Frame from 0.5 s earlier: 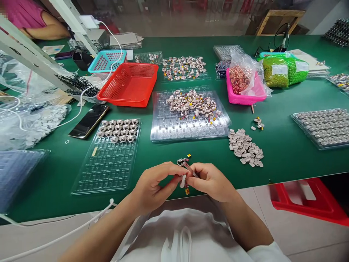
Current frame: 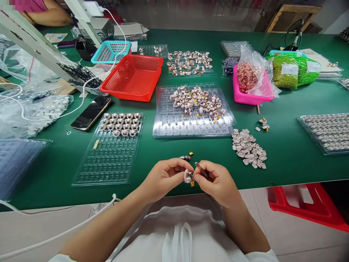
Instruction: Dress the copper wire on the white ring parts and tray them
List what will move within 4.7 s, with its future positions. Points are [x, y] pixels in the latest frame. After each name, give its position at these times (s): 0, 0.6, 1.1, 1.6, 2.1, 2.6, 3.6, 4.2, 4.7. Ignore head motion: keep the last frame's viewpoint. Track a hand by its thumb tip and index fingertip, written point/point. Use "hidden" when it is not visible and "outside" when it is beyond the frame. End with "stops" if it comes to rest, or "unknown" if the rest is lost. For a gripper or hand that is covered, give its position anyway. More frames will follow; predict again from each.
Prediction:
metal tweezers: [203, 172] [202, 175] [202, 177] [201, 177] [201, 176] [202, 174] [196, 165] [196, 166] [198, 171]
left hand: [193, 173]/[193, 173] [194, 170]/[191, 168] [194, 173]/[191, 170] [193, 174]/[190, 172] [194, 177]/[190, 174] [195, 176]/[191, 173] [184, 175]/[189, 175] [185, 175]/[192, 174] [188, 177]/[189, 174]
right hand: [194, 177]/[196, 181] [193, 175]/[192, 176] [196, 177]/[191, 178] [194, 177]/[190, 178] [194, 179]/[192, 181] [194, 178]/[194, 182] [191, 171]/[193, 174] [191, 172]/[191, 175] [193, 173]/[189, 177]

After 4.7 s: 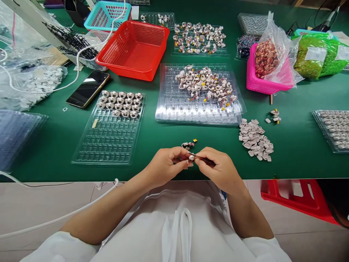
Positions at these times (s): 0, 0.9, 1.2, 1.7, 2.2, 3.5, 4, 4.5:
white ring part with copper wire: [191, 158] [194, 158] [192, 159] [190, 156] [185, 153] [187, 159] [189, 160] [191, 162]
metal tweezers: [203, 159] [192, 169] [190, 171] [207, 175] [239, 161] [223, 171] [231, 164] [208, 162]
left hand: [191, 163]/[193, 160] [192, 155]/[195, 153] [194, 159]/[195, 160] [195, 160]/[193, 156] [192, 154]/[191, 149] [185, 157]/[190, 155] [192, 158]/[194, 157] [193, 160]/[199, 157]
right hand: [197, 160]/[193, 164] [201, 164]/[194, 165] [198, 165]/[191, 166] [210, 165]/[200, 159] [224, 158]/[216, 154] [209, 169]/[205, 165] [215, 161]/[204, 160] [195, 162]/[196, 159]

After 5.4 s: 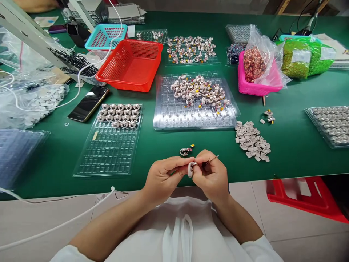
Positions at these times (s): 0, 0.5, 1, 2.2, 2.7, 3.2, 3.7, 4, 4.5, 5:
white ring part with copper wire: [191, 170] [191, 171] [184, 158] [191, 170] [194, 173] [194, 175] [196, 167] [196, 166] [195, 169] [192, 169]
metal tweezers: [209, 162] [208, 161] [212, 159] [209, 174] [211, 166] [213, 174] [214, 159] [213, 159] [210, 171] [207, 172]
left hand: [189, 168]/[196, 161] [189, 170]/[197, 164] [188, 156]/[189, 152] [188, 168]/[201, 162] [190, 172]/[202, 166] [192, 174]/[196, 168] [195, 169]/[196, 165] [194, 168]/[195, 164] [191, 170]/[195, 169] [194, 169]/[191, 168]
right hand: [194, 167]/[196, 166] [192, 169]/[196, 167] [196, 166]/[194, 162] [194, 170]/[195, 174] [195, 171]/[199, 173] [198, 174]/[195, 170] [199, 165]/[198, 164] [199, 165]/[197, 163] [198, 169]/[195, 166] [196, 169]/[192, 168]

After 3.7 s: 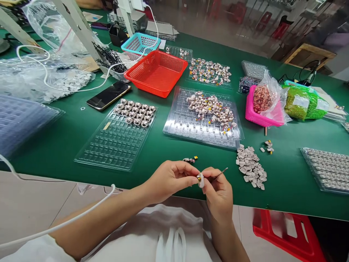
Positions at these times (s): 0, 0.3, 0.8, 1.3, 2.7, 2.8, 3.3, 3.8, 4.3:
white ring part with copper wire: [201, 180] [200, 179] [198, 182] [196, 181] [191, 172] [191, 172] [192, 174] [193, 176] [197, 175]
metal tweezers: [218, 175] [216, 175] [212, 186] [210, 186] [224, 195] [224, 195] [226, 198] [204, 183] [216, 210]
left hand: [201, 181]/[201, 177] [198, 180]/[200, 176] [195, 181]/[199, 181] [198, 181]/[195, 179] [195, 171]/[194, 168] [195, 171]/[195, 168] [196, 173]/[196, 170] [197, 174]/[197, 173] [199, 173]/[198, 173]
right hand: [202, 178]/[202, 177] [202, 178]/[202, 176] [201, 182]/[199, 179] [198, 181]/[196, 179] [215, 193]/[213, 186] [215, 193]/[213, 186] [216, 194]/[213, 189] [212, 207]/[197, 204] [213, 209]/[201, 206]

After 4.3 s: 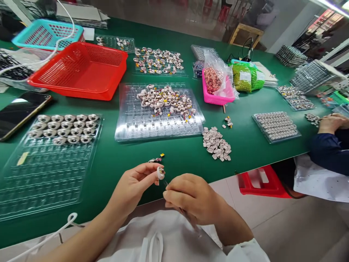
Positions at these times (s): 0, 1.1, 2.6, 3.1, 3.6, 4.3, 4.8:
white ring part with copper wire: [160, 173] [154, 170] [151, 163] [158, 177] [154, 174] [150, 172] [148, 174]
metal tweezers: [177, 202] [202, 170] [172, 162] [170, 161] [172, 166] hidden hidden
left hand: [162, 171]/[162, 170] [158, 168]/[160, 167] [154, 160]/[156, 159] [153, 176]/[162, 171] [152, 172]/[159, 169] [146, 174]/[156, 167] [151, 172]/[157, 169]
right hand: [173, 203]/[160, 205] [192, 165]/[191, 167] [164, 164]/[161, 163] [163, 167]/[164, 165] [162, 174]/[161, 171] unknown

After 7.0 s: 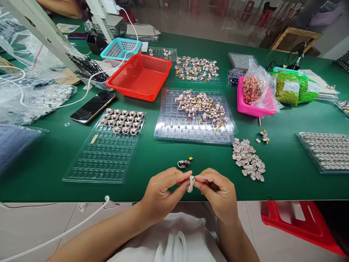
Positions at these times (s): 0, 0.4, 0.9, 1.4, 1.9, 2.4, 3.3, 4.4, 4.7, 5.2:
white ring part with copper wire: [191, 183] [191, 184] [192, 184] [194, 187] [189, 186] [199, 186] [197, 194] [194, 177] [191, 181] [190, 180]
metal tweezers: [210, 185] [208, 181] [205, 178] [204, 180] [206, 185] [205, 182] [211, 192] [193, 190] [196, 183] [198, 187]
left hand: [189, 181]/[199, 176] [188, 182]/[199, 175] [186, 183]/[201, 175] [189, 185]/[199, 178] [190, 183]/[193, 178] [196, 195]/[192, 172] [194, 203]/[200, 178] [191, 174]/[198, 169] [189, 179]/[193, 178] [190, 191]/[191, 183]
right hand: [195, 183]/[195, 182] [195, 183]/[195, 183] [196, 182]/[192, 182] [195, 184]/[192, 182] [191, 186]/[191, 182] [194, 189]/[189, 184] [191, 196]/[187, 194] [193, 174]/[187, 188] [186, 185]/[182, 195] [191, 185]/[184, 171]

